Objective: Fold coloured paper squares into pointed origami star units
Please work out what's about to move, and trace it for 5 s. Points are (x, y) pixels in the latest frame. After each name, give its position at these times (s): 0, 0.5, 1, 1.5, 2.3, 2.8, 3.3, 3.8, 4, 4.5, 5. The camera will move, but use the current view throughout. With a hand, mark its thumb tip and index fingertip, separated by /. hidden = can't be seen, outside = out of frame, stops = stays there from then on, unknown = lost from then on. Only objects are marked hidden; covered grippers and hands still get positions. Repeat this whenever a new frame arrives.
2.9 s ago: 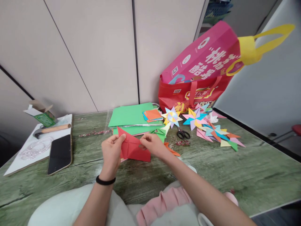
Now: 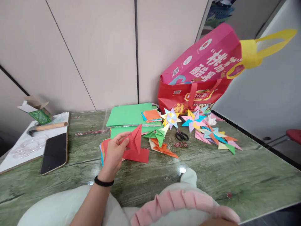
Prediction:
red folded origami paper: (135, 140) (136, 138) (134, 136) (137, 144) (141, 142) (140, 142) (138, 144) (138, 144) (139, 140) (140, 138) (139, 137)
left hand: (133, 138)/(131, 133) (133, 137)/(132, 132) (131, 136)/(130, 132) (135, 139)/(135, 136) (138, 143)/(139, 139) (138, 140)/(139, 135) (138, 143)/(136, 137) (140, 145)/(137, 139) (141, 145)/(139, 141) (144, 148)/(140, 135) (143, 143)/(143, 142)

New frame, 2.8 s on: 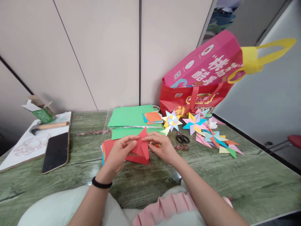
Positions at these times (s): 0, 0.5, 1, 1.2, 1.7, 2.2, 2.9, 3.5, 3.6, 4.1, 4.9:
left hand: (140, 142)/(140, 136) (140, 144)/(138, 138) (142, 146)/(138, 140) (143, 146)/(141, 142) (146, 150)/(141, 136) (144, 144)/(144, 144) (145, 149)/(150, 146) (148, 147)/(148, 144) (148, 147)/(148, 145) (147, 149)/(149, 145) (147, 148)/(145, 149)
right hand: (149, 144)/(142, 142) (146, 147)/(144, 147) (144, 149)/(143, 148) (143, 147)/(144, 147) (146, 141)/(152, 139) (144, 143)/(148, 141) (148, 141)/(147, 139) (143, 144)/(142, 142) (143, 145)/(142, 143) (146, 143)/(146, 144) (144, 143)/(145, 145)

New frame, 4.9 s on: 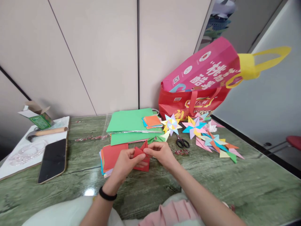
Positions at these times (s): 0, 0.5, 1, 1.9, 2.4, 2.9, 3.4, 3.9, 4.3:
red folded origami paper: (141, 151) (143, 156) (142, 159) (139, 149) (140, 153) (137, 152) (135, 153) (136, 152) (139, 152)
left hand: (148, 155)/(146, 155) (150, 157)/(148, 162) (151, 157)/(149, 162) (146, 157)/(147, 151) (141, 149)/(145, 146) (141, 149)/(142, 144) (140, 150)/(140, 144) (138, 150)/(137, 142) (146, 155)/(146, 145)
right hand: (144, 150)/(145, 151) (145, 148)/(144, 148) (143, 151)/(144, 145) (146, 145)/(143, 145) (145, 154)/(141, 147) (144, 151)/(142, 143) (146, 153)/(139, 154) (148, 157)/(139, 149) (144, 152)/(144, 144)

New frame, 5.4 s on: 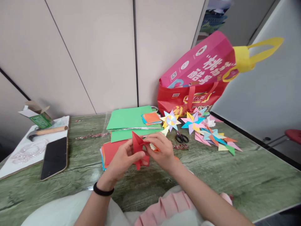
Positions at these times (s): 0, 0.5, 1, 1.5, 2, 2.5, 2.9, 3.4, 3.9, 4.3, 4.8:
left hand: (145, 151)/(146, 139) (142, 146)/(140, 143) (139, 144)/(136, 152) (141, 146)/(139, 139) (141, 148)/(139, 145) (141, 147)/(139, 145) (141, 147)/(139, 145) (141, 147)/(141, 147) (139, 146)/(139, 147) (141, 146)/(141, 146) (140, 145)/(141, 144)
right hand: (148, 144)/(143, 141) (143, 142)/(142, 145) (141, 148)/(138, 138) (140, 149)/(138, 140) (141, 149)/(139, 138) (142, 146)/(140, 141) (143, 145)/(142, 137) (144, 148)/(139, 139) (144, 147)/(140, 137) (144, 146)/(141, 136) (143, 144)/(145, 136)

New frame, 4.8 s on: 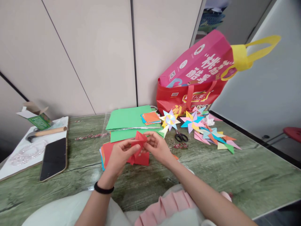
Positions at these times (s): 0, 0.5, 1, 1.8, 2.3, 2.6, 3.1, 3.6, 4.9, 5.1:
left hand: (140, 144)/(141, 143) (145, 152)/(142, 141) (144, 148)/(143, 142) (142, 149)/(142, 143) (140, 144)/(141, 142) (141, 146)/(139, 140) (140, 144)/(138, 141) (140, 144)/(136, 144) (143, 150)/(141, 150) (143, 148)/(141, 150)
right hand: (143, 144)/(144, 136) (141, 145)/(142, 142) (143, 143)/(144, 144) (144, 142)/(144, 145) (142, 144)/(143, 145) (142, 146)/(144, 146) (142, 145)/(144, 143) (141, 149)/(142, 147) (142, 149)/(141, 146) (142, 148)/(142, 148)

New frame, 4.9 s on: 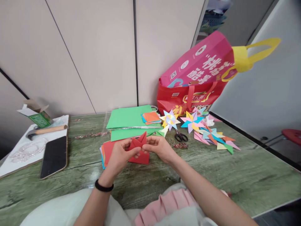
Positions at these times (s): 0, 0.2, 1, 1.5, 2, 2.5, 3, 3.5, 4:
red folded origami paper: (139, 144) (139, 142) (142, 144) (143, 147) (144, 147) (144, 143) (144, 140) stops
left hand: (144, 149)/(141, 149) (143, 147)/(142, 149) (143, 149)/(144, 151) (146, 150)/(145, 155) (148, 154)/(143, 158) (146, 149)/(144, 150) (145, 146)/(145, 145) (142, 143)/(141, 144) (141, 143)/(140, 142)
right hand: (143, 148)/(141, 145) (142, 146)/(143, 147) (141, 148)/(142, 142) (140, 148)/(143, 148) (143, 143)/(142, 147) (144, 142)/(144, 141) (144, 143)/(144, 139) stops

